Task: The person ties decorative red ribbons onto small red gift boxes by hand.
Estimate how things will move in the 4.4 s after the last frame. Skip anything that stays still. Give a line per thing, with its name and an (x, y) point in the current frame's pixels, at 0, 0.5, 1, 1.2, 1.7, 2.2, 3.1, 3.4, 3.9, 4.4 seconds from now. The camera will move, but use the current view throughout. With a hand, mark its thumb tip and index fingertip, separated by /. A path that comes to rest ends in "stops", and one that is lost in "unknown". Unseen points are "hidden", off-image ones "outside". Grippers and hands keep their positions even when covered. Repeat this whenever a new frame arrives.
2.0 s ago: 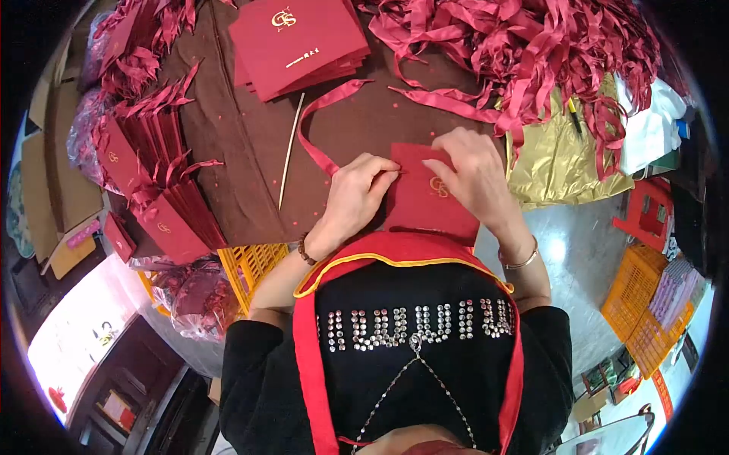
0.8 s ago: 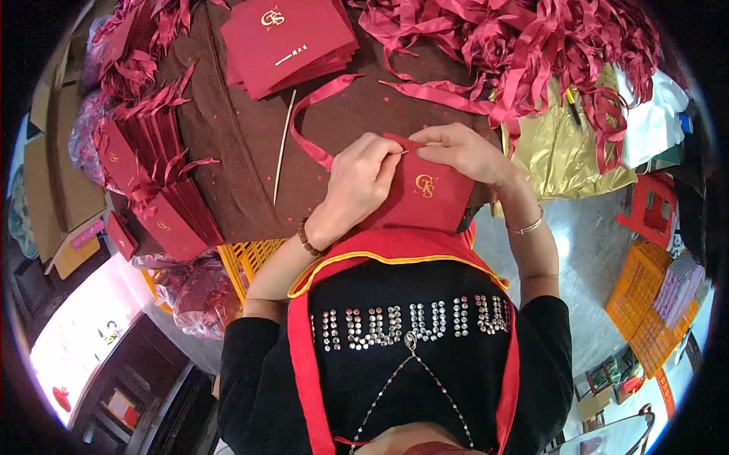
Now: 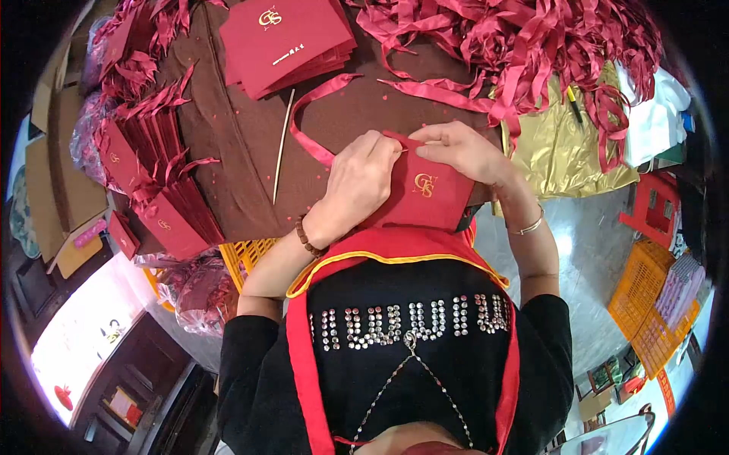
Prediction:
red paper gift bag with gold logo: (421, 188) (423, 188) (423, 187) (420, 188) (411, 196) (408, 198) (410, 195) (411, 187) stops
red satin ribbon: (297, 133) (299, 132) (301, 134) (302, 138) (333, 168) (331, 170) (379, 158) (334, 177) (364, 102) (406, 73)
left hand: (395, 154)/(394, 152) (398, 166)/(398, 157) (407, 162)/(407, 149) (409, 149)/(401, 145) (390, 150)/(395, 149) (378, 162)/(386, 167) (395, 111)/(388, 87) (292, 216)/(323, 191) (366, 133)/(366, 111) (404, 79)/(396, 58)
right hand: (419, 153)/(406, 146) (420, 154)/(405, 144) (422, 154)/(407, 143) (420, 154)/(406, 139) (409, 170)/(405, 155) (408, 177)/(401, 160) (410, 165)/(400, 147) (408, 152)/(400, 134) (397, 154)/(392, 136) (452, 163)/(452, 146)

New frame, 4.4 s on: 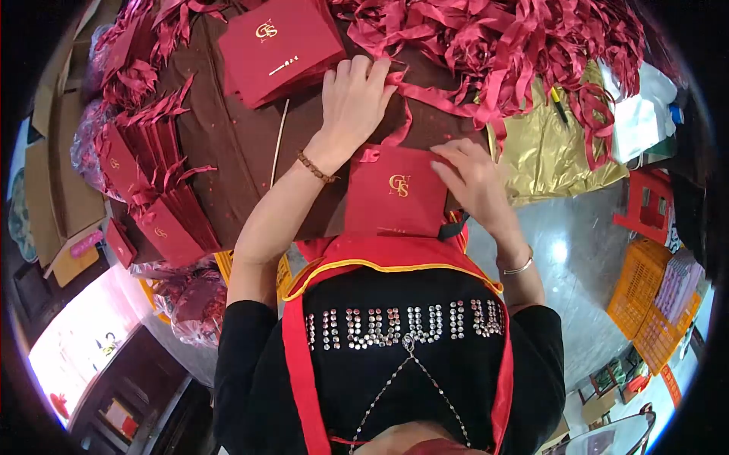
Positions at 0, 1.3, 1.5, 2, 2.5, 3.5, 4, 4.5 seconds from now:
red satin ribbon: (394, 82) (360, 157) (362, 157) (362, 157) (364, 156) (371, 165) (369, 160) (356, 164)
left hand: (392, 88)/(384, 67) (408, 183)/(408, 170) (410, 189)/(408, 177) (418, 178)/(420, 173) (420, 172)/(422, 167) (431, 191)/(448, 163) (430, 184)/(445, 158) (431, 173)/(437, 156)
right hand: (440, 165)/(440, 149) (424, 179)/(429, 172) (425, 179)/(427, 173) (431, 180)/(430, 171) (433, 180)/(434, 167) (439, 186)/(443, 176) (441, 186)/(440, 175) (436, 189)/(436, 174)

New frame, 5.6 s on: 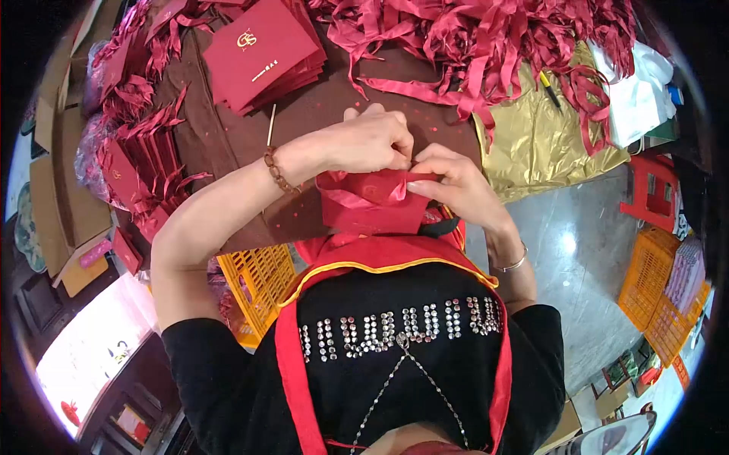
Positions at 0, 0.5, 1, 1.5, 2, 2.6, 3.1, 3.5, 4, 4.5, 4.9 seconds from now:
red paper gift bag with gold logo: (372, 204) (370, 205) (360, 207) (389, 157) (379, 164) (386, 184) stops
red satin ribbon: (358, 199) (356, 200) (408, 150) (420, 132) (360, 77) (360, 107) (363, 100) stops
red satin ribbon: hidden hidden hidden hidden hidden hidden hidden hidden (481, 99) (419, 120) (378, 142)
left hand: (396, 168)/(389, 167) (400, 164)/(391, 162) (435, 54)/(427, 61) (336, 75)/(353, 69) (328, 146)/(324, 116) (347, 187)/(331, 141) (460, 98)/(451, 70) (468, 69)/(486, 48) (474, 76)/(461, 71) (353, 183)/(340, 177) (274, 170)/(280, 161)
right hand: (414, 189)/(410, 180) (413, 190)/(407, 182) (403, 199)/(399, 189) (444, 163)/(442, 153) (421, 115)/(407, 96) (431, 132)/(438, 100) (398, 173)/(397, 163) (444, 143)/(436, 123) (462, 145)/(459, 129) (458, 82)/(434, 64) (454, 118)/(425, 112)

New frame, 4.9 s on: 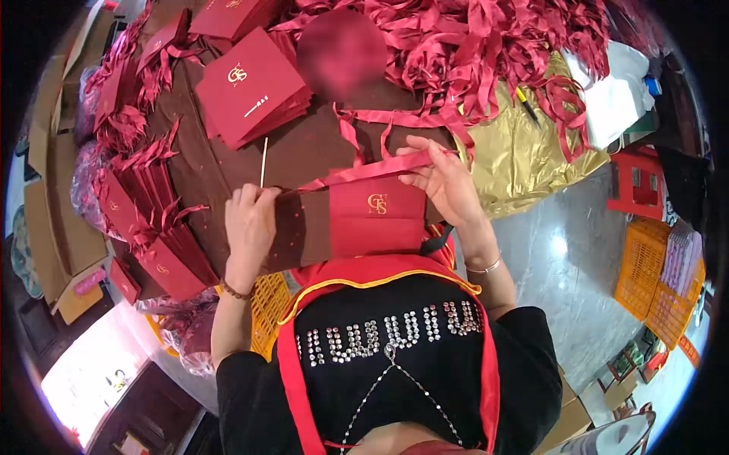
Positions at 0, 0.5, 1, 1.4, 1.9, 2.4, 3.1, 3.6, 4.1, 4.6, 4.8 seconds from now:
red satin ribbon: (351, 136) (351, 136) (359, 141) (375, 144) stops
red satin ribbon: (367, 172) (316, 210) (323, 211) (345, 215) (358, 223) (360, 226) (373, 231) (375, 231) (356, 236) (322, 231) (322, 234)
thin wooden stick: (262, 180) (262, 180) (247, 182) stops
left hand: (270, 202)/(274, 194) (275, 176)/(258, 178) (271, 176)/(264, 170) (318, 196)/(314, 167) (350, 199)/(350, 185) (346, 190)/(344, 185) (354, 189)/(350, 192) (357, 186)/(353, 189) (352, 183)/(346, 182) (349, 191)/(355, 185) (349, 188)/(357, 189)
right hand: (436, 144)/(409, 140) (397, 192)/(384, 180) (371, 183)/(367, 166) (374, 176)/(371, 166) (373, 183)/(367, 173) (374, 182)/(367, 173) (377, 184)/(367, 175) (377, 185)/(367, 175) (371, 188)/(360, 180) (367, 196)/(362, 186) (369, 196)/(363, 187)

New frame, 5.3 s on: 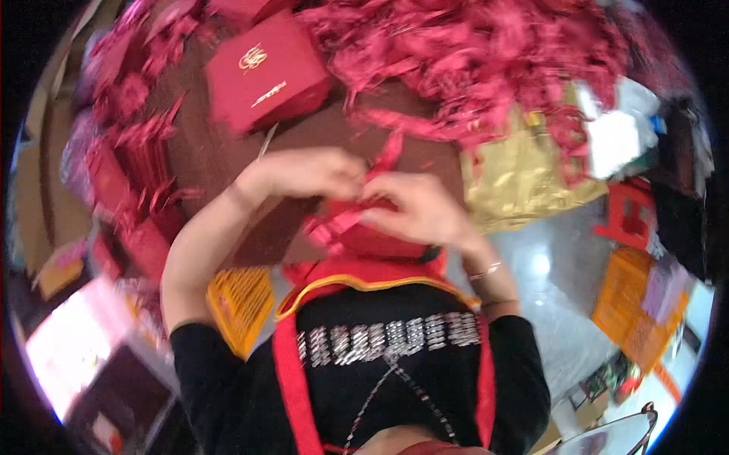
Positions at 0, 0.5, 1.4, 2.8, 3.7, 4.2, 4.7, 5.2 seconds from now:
red paper gift bag with gold logo: (376, 231) (366, 240) (366, 239) (365, 219) (367, 218) (348, 203) (340, 203) (340, 203)
red satin ribbon: (388, 154) (390, 153) (375, 166) (353, 154) stops
red satin ribbon: (326, 231) (323, 232) (328, 234) (344, 205) (373, 214) (377, 206) (368, 236) (325, 198)
left hand: (355, 202)/(354, 200) (334, 206)/(345, 204) (345, 177)/(351, 176) (329, 196)/(317, 162) (324, 194)/(310, 155) (302, 178)/(285, 141) (367, 243)/(368, 200) (365, 220)/(359, 179)
right hand: (365, 217)/(365, 197) (341, 232)/(357, 209) (351, 232)/(343, 220) (346, 206)/(353, 186) (389, 222)/(382, 209) (430, 245)/(420, 235) (387, 238)/(384, 232) (365, 205)/(363, 191)

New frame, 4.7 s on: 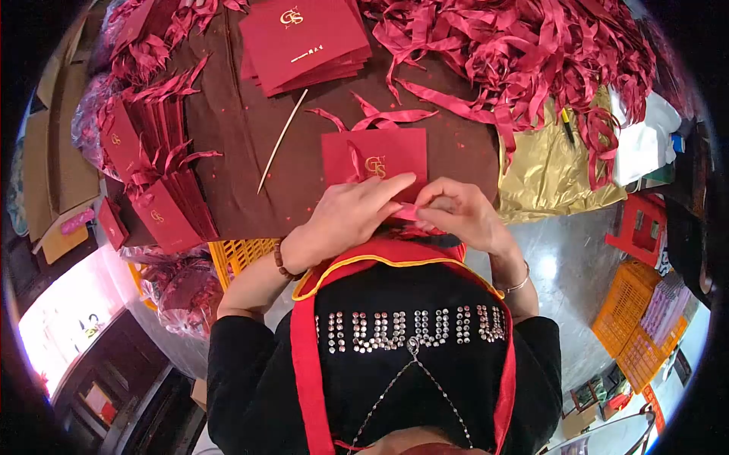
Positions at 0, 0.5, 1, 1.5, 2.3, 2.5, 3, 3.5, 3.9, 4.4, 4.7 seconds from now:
red paper gift bag with gold logo: (375, 174) (375, 174) (371, 186) (367, 198) (369, 195) (372, 195) (373, 195) (372, 195) (373, 197) (365, 209) (368, 209)
red satin ribbon: (401, 210) (359, 166) (368, 160) (370, 162) (382, 175) (388, 172) (390, 170) (391, 171) (393, 175) (360, 221) (364, 232)
left hand: (400, 217)/(406, 172) (400, 193)/(398, 149) (370, 162)/(369, 156) (363, 164)/(364, 158) (379, 177)/(377, 175) (386, 173)/(383, 172) (388, 171)/(383, 171) (388, 172)/(384, 175) (395, 178)/(389, 176) (386, 160)/(383, 162) (396, 178)/(398, 176)
right hand: (421, 214)/(417, 208) (401, 177)/(400, 163) (418, 150)/(409, 138) (411, 165)/(398, 151) (408, 162)/(408, 166) (410, 164)/(409, 166) (411, 166)/(409, 165) (410, 172)/(407, 165) (413, 177)/(410, 169) (404, 192)/(405, 176) (406, 199)/(410, 175)

